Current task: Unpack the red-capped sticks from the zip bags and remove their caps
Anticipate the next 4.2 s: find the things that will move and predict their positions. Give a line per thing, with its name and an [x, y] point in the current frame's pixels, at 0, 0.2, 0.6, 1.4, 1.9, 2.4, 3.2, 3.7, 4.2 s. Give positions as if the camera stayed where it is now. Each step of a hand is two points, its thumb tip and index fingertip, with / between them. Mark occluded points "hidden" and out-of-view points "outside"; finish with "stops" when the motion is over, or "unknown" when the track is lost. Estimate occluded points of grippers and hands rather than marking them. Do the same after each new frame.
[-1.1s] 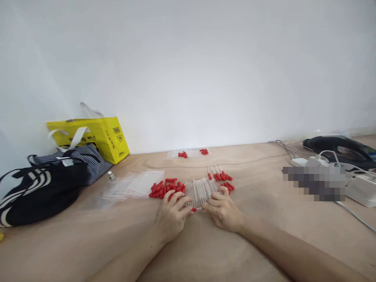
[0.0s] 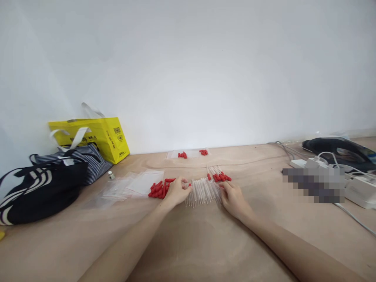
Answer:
clear stick with red cap: [219, 186] [215, 186] [208, 190] hidden hidden hidden hidden hidden hidden
red cap: [189, 185] [182, 178] [169, 179] hidden hidden hidden hidden hidden hidden
clear stick with red cap: hidden hidden hidden [217, 172] [203, 175] [197, 208] [190, 202] [188, 180] [190, 185]
red cap: hidden hidden hidden hidden [210, 180] [205, 209] [221, 195] [222, 182] hidden
left hand: [190, 187]/[187, 184] [181, 182]/[179, 179] [169, 180]/[167, 180] [191, 184]/[190, 186] [196, 182]/[196, 174] [191, 207]/[192, 211] [183, 202]/[186, 205] [186, 183]/[186, 176] [191, 187]/[191, 182]
right hand: [224, 190]/[217, 187] [220, 189]/[214, 185] [210, 190]/[209, 188] [219, 174]/[223, 175] [212, 179]/[214, 179] [203, 211]/[204, 214] [222, 197]/[218, 195] [222, 184]/[220, 182] [223, 175]/[222, 176]

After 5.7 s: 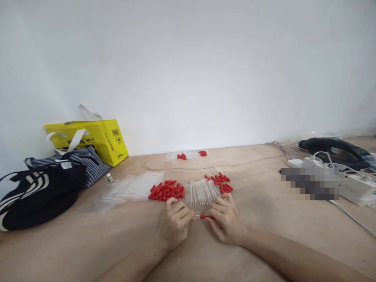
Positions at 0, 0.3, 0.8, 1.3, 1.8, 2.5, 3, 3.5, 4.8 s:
clear stick with red cap: [196, 217] [187, 208] [186, 184] hidden hidden hidden hidden hidden hidden
red cap: [203, 217] [218, 205] [220, 183] hidden hidden hidden hidden hidden hidden
clear stick with red cap: hidden hidden hidden hidden [221, 173] [200, 210] [199, 212] [200, 215] [191, 185]
left hand: [192, 213]/[193, 221] [183, 208]/[185, 213] [183, 184]/[185, 179] [188, 186]/[190, 178] [188, 184]/[190, 182] [197, 211]/[201, 210] [195, 210]/[195, 215] [195, 211]/[195, 217] [189, 186]/[189, 179]
right hand: [208, 218]/[207, 220] [217, 206]/[216, 208] [219, 183]/[225, 186] [228, 172]/[228, 176] [219, 174]/[223, 179] [210, 211]/[211, 212] [206, 213]/[210, 215] [210, 216]/[213, 220] [229, 176]/[230, 180]

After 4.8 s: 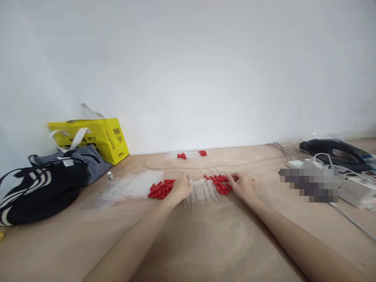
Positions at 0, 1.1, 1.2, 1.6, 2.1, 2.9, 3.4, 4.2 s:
clear stick with red cap: hidden hidden [223, 168] [201, 200] [204, 204] [203, 207] [211, 186] [211, 183]
red cap: hidden hidden hidden [196, 201] [199, 204] [198, 208] [166, 184] [147, 187]
left hand: [188, 185]/[189, 179] [189, 200]/[191, 198] [190, 201]/[191, 201] [198, 202]/[199, 198] [197, 204]/[198, 204] [191, 207]/[195, 211] [165, 186]/[169, 181] [154, 185]/[152, 187]

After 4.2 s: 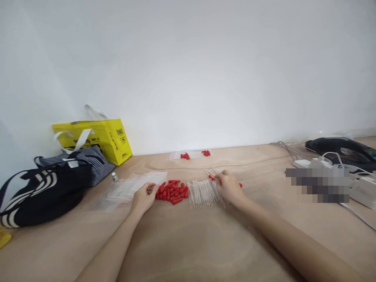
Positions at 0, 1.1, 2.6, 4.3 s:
clear stick with red cap: hidden [224, 174] [193, 199] hidden
left hand: [158, 186]/[157, 187] [159, 185]/[159, 184] [189, 201]/[195, 199] [192, 200]/[190, 198]
right hand: [218, 181]/[215, 181] [224, 177]/[228, 180] [230, 187]/[226, 186] unknown

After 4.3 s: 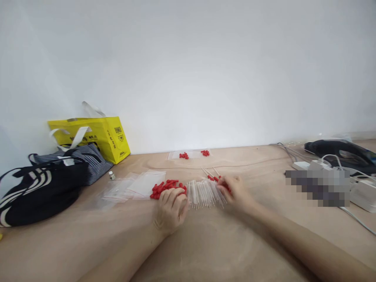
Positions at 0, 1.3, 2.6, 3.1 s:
clear stick with red cap: hidden hidden [217, 169] [202, 206]
left hand: [190, 200]/[188, 199] [183, 195]/[188, 196] [184, 195]/[186, 196] [199, 208]/[200, 206]

